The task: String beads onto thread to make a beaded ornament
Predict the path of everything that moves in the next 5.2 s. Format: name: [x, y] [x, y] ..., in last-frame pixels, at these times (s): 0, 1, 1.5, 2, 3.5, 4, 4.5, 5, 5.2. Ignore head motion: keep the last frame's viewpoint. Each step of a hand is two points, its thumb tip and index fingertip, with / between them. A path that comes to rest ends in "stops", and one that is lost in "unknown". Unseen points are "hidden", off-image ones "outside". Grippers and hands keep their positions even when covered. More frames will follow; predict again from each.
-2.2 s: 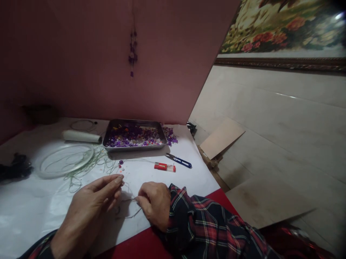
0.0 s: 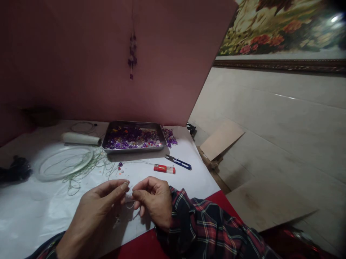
thin pale thread with small beads: [129, 197] [132, 191] [133, 191] [134, 193] [139, 197] [142, 199] [130, 191] [129, 193] [130, 196]
left hand: [131, 182]/[129, 185] [135, 186]/[134, 189] [136, 188]/[135, 190] [137, 188]/[137, 192] [142, 192]/[138, 201] [144, 192]/[139, 205] [133, 184]/[131, 187] [131, 181]/[130, 191] [132, 183]/[130, 190]
right hand: [133, 193]/[134, 191] [135, 192]/[138, 200] [136, 190]/[137, 198] [136, 189]/[137, 193] [157, 161]/[157, 165] [156, 159]/[157, 164] [131, 188]/[135, 192] [127, 199]/[135, 208] [126, 208]/[133, 214]

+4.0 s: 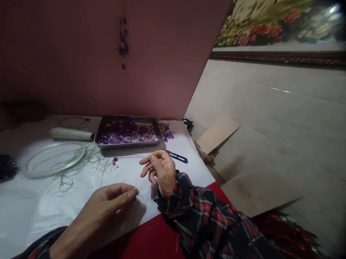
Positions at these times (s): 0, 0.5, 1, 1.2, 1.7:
thin pale thread with small beads: [136, 193] [124, 186] [123, 188] [124, 190] [129, 184]
left hand: [138, 186]/[134, 199] [126, 179]/[125, 182] [125, 176]/[124, 186] [125, 177]/[124, 184] [134, 183]/[130, 196]
right hand: [150, 153]/[152, 158] [125, 182]/[129, 187] [121, 194]/[129, 202] [120, 202]/[128, 209] [135, 175]/[127, 181]

